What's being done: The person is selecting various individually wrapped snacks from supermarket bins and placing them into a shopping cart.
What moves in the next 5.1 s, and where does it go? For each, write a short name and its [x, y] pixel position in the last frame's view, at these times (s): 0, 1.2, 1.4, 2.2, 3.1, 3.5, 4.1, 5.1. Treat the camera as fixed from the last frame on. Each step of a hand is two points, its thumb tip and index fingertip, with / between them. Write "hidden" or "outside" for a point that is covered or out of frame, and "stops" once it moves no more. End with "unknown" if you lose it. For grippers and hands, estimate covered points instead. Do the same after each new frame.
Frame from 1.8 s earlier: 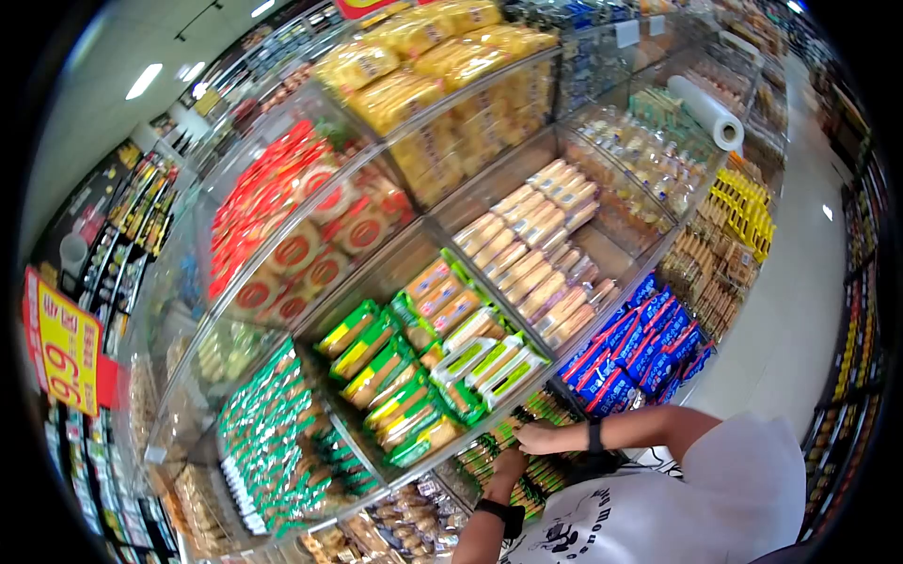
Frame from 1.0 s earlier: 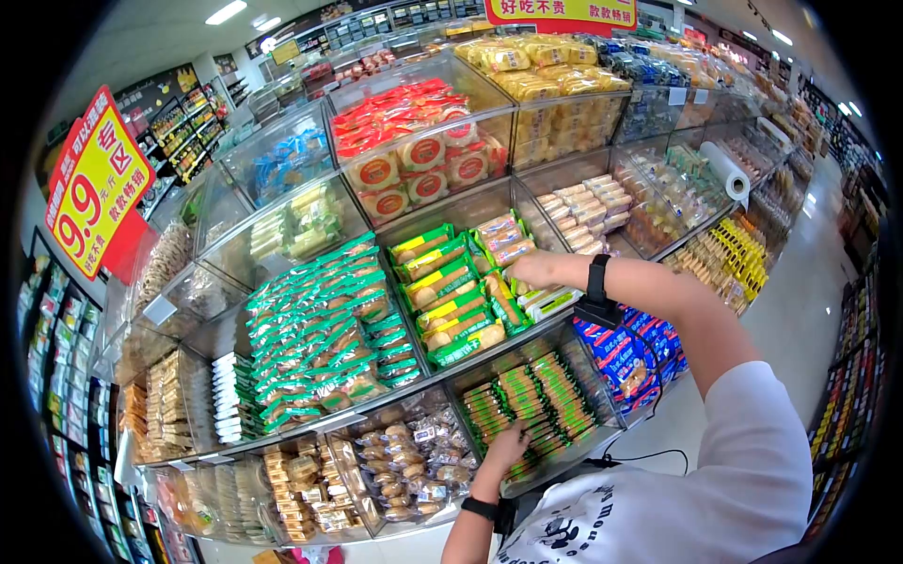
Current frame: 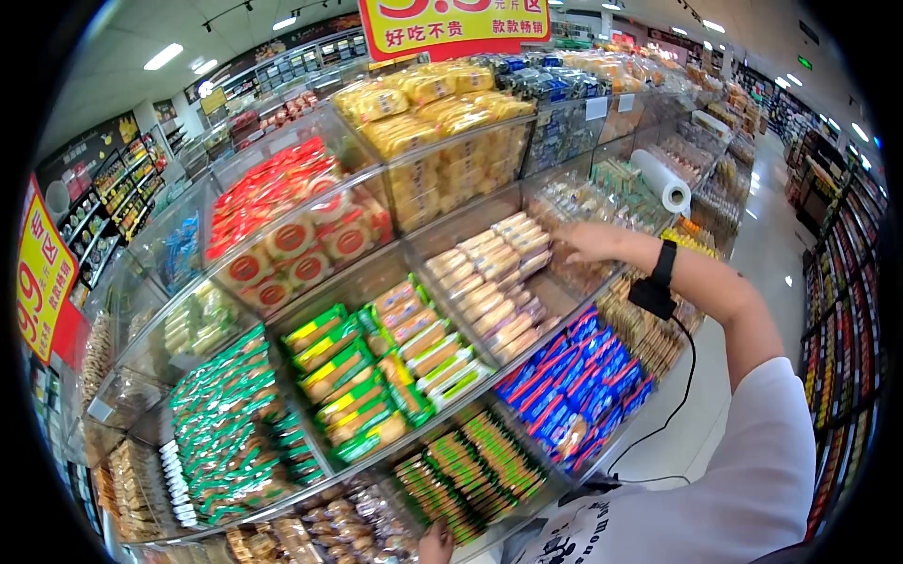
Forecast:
bunch of purple-edged wrapped snack rolls: [522, 235] [522, 235] [522, 235] [520, 235] [535, 260] [539, 266] [516, 255] [513, 269]
left hand: [449, 532]/[444, 521] [563, 345]/[562, 328] [571, 307]/[565, 289] [504, 286]/[501, 268] [529, 274]/[513, 243] [548, 283]/[519, 242] [523, 277]/[490, 244] [521, 292]/[484, 262]
right hand: [567, 260]/[550, 236] [539, 249]/[517, 224] [539, 251]/[516, 225] [541, 248]/[517, 222] [560, 269]/[528, 245] [554, 281]/[524, 250] [542, 307]/[542, 312] [532, 305]/[526, 303]

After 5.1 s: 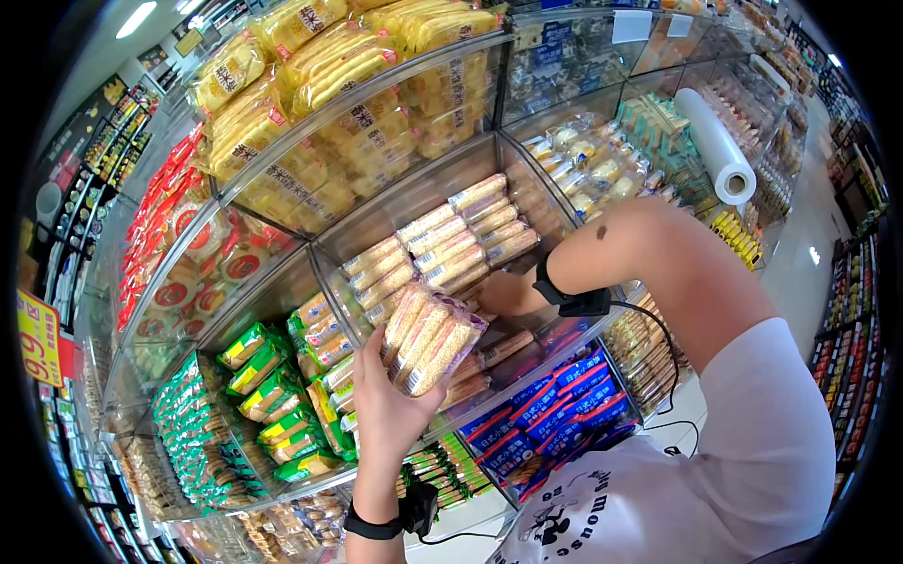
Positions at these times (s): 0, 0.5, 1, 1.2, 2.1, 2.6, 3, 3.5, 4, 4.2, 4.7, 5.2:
bunch of purple-edged wrapped snack rolls: [430, 338] [422, 338] [412, 416] [389, 443] [403, 447] [410, 445] [419, 448] [440, 417] [526, 287] [516, 293] [488, 301] [489, 310]
single wrapped snack roll: [477, 192] [475, 194] [473, 196] [460, 189] [486, 337] hidden hidden hidden hidden hidden hidden hidden
left hand: [440, 375]/[382, 331] [438, 371]/[380, 336] [436, 452]/[370, 407] [422, 477]/[355, 435] [433, 481]/[369, 440] [439, 478]/[371, 438] [448, 479]/[377, 438] [456, 451]/[385, 401] [513, 320]/[480, 269] [499, 322]/[481, 271] [499, 349]/[483, 346] [494, 350]/[482, 334]
right hand: [502, 309]/[495, 304] [499, 214]/[492, 205] [486, 194]/[477, 186] [492, 187]/[479, 173] [504, 333]/[505, 328] [501, 344]/[499, 337] [502, 339]/[493, 326] [492, 328]/[486, 316] [516, 245]/[523, 241] [506, 292]/[509, 283] [501, 298]/[504, 289] [508, 251]/[501, 239]

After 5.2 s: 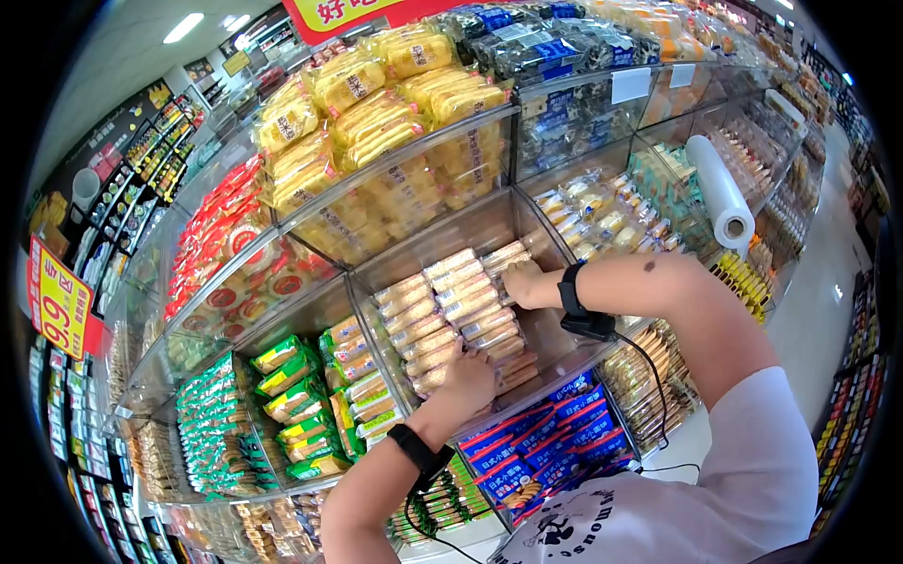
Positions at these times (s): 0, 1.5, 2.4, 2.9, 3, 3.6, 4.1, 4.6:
small bunch of wrapped snack rolls: [514, 283] [532, 359] [514, 376] stops
single wrapped snack roll: hidden [485, 309] [485, 309] [486, 308] [485, 308] [475, 302] [470, 291] [474, 289]
handful of wrapped snack rolls: [505, 257] [505, 257] [505, 257] [505, 257] [505, 257] [499, 269] [507, 275] [511, 280]
left hand: [498, 378]/[489, 363] [475, 352]/[480, 320] [476, 344]/[479, 309] [471, 320]/[469, 302] [469, 317]/[463, 302] [463, 317]/[452, 301] [456, 314]/[453, 297] [454, 312]/[453, 294]
right hand: [520, 293]/[515, 282] [545, 370]/[538, 344] [512, 368]/[501, 365] [528, 331]/[528, 328] [531, 303]/[529, 299] [502, 264]/[497, 257] [511, 285]/[512, 268] [538, 297]/[539, 267]

